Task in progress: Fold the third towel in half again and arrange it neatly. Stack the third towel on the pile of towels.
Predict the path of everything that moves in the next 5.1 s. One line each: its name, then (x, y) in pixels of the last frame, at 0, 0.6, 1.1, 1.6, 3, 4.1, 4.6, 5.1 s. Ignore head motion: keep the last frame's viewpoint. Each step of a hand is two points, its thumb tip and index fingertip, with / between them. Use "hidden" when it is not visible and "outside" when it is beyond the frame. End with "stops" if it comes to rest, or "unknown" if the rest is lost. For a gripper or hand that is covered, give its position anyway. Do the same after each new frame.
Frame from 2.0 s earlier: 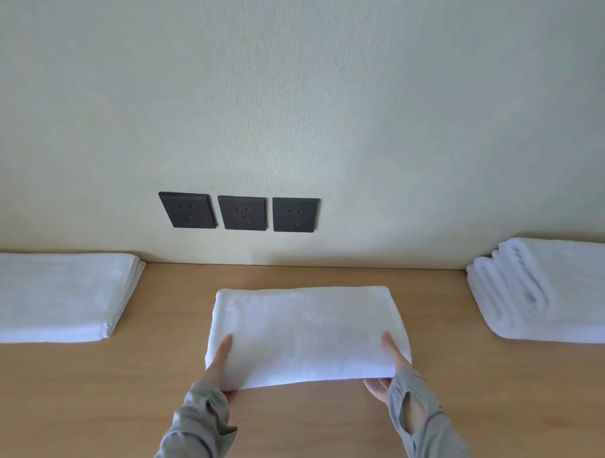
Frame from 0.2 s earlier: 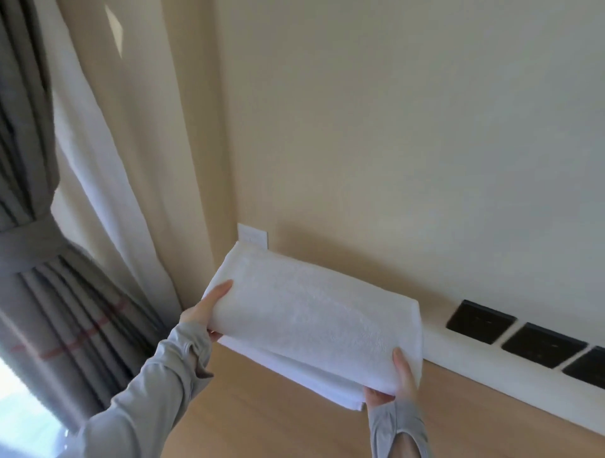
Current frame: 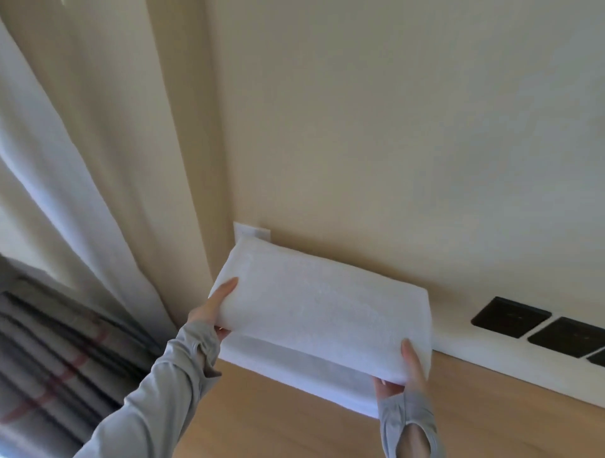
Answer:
plain white folded towel: (323, 308) (310, 336) (306, 336) (322, 324) (322, 324) hidden hidden hidden
left hand: (238, 278)/(228, 297) (243, 283)/(234, 304) (249, 286)/(237, 293) (284, 312)/(282, 281) outside outside outside outside
right hand: (397, 339)/(397, 338) (394, 339)/(383, 360) (370, 324)/(379, 335) (332, 321)/(346, 300) outside unknown

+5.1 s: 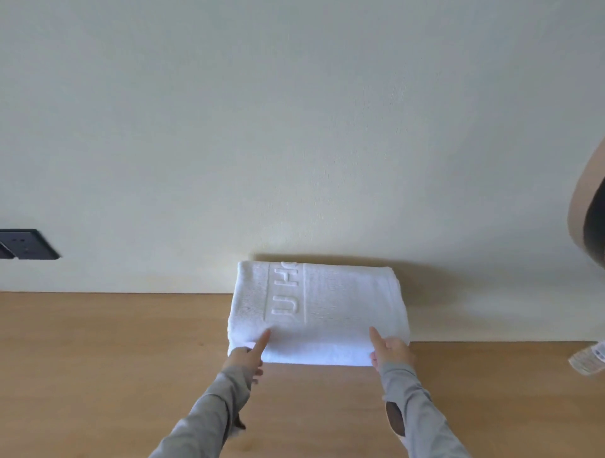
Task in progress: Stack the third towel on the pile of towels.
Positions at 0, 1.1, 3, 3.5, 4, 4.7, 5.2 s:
white towel with embossed letters: (319, 304) (312, 284) hidden hidden outside outside outside
left hand: (270, 330)/(265, 358) (256, 282)/(259, 296) unknown
right hand: (371, 331)/(375, 356) (367, 282)/(366, 284) unknown

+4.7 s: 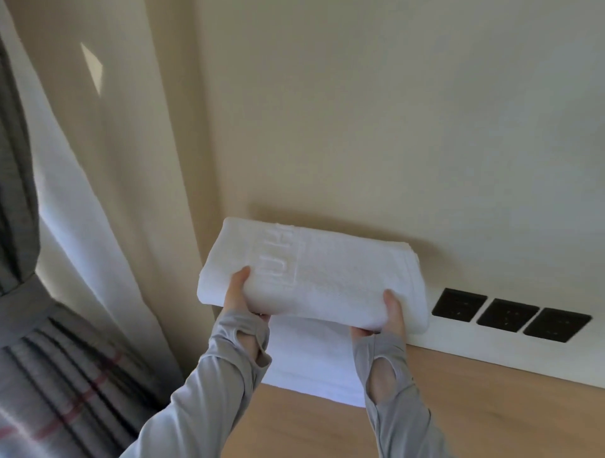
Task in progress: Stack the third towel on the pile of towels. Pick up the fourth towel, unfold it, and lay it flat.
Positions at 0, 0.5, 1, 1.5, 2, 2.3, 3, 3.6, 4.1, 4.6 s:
white towel with embossed letters: (315, 275) (306, 296) (299, 312) (295, 313) stops

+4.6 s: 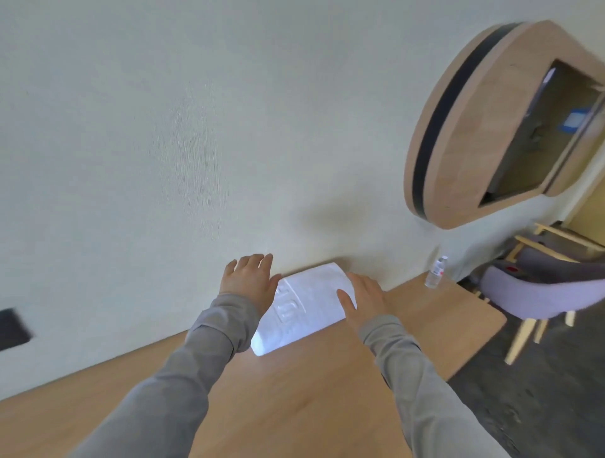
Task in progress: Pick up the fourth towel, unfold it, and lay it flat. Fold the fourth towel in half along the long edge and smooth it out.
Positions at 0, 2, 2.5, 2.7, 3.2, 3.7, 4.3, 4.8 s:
white towel with embossed letters: (304, 305) (300, 299) (274, 286) (260, 280) (94, 354) hidden hidden hidden
left hand: (276, 270)/(269, 248) (262, 310)/(264, 325) unknown
right hand: (341, 287)/(348, 268) (332, 285)/(333, 297) unknown

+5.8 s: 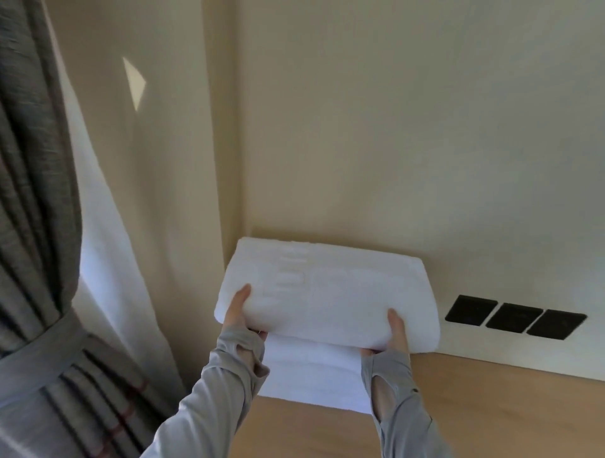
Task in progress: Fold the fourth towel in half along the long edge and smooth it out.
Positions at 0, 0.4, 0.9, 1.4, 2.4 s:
white towel with embossed letters: (327, 294) (324, 305) (323, 301) (326, 306) (325, 306)
left hand: (253, 283)/(245, 301) (248, 294)/(238, 314) (249, 278)/(248, 292) (254, 281)/(245, 297) (305, 282)/(299, 256)
right hand: (383, 307)/(382, 316) (398, 322)/(402, 342) (391, 289)/(388, 301) (397, 297)/(402, 301) (349, 293)/(359, 270)

